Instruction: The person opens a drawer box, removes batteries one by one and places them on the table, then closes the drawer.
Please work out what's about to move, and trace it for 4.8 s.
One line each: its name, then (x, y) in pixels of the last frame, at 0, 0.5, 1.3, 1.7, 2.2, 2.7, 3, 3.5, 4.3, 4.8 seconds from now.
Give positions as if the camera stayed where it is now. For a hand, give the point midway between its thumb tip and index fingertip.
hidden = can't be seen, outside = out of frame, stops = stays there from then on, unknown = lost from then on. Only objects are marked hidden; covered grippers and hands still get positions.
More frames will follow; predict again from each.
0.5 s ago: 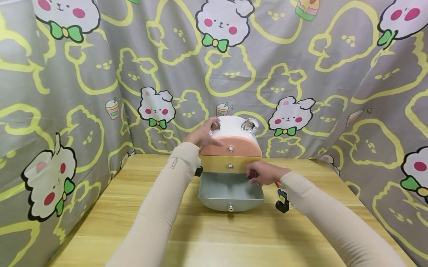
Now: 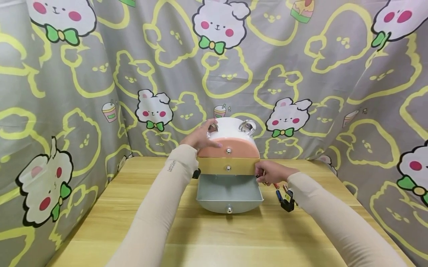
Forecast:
small black and gold battery: hidden hidden (275, 170) (278, 173) (278, 176) (278, 177) stops
right hand: (258, 180) (266, 179) (275, 176) (278, 178) (278, 180) (278, 181) (278, 180) (273, 179) (253, 208) (234, 217)

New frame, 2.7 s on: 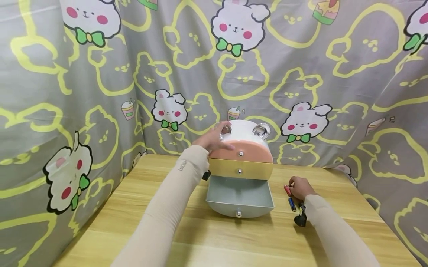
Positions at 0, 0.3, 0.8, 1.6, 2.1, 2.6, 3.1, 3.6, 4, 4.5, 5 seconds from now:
gray-green drawer: (239, 203) (239, 203) (239, 203) (239, 203) (239, 203) (239, 202) (240, 197) (240, 193) (239, 190) stops
right hand: (292, 188) (292, 187) (287, 185) (265, 214) (245, 221) (240, 217) (240, 209) (239, 205) (239, 202) (239, 198) (239, 196)

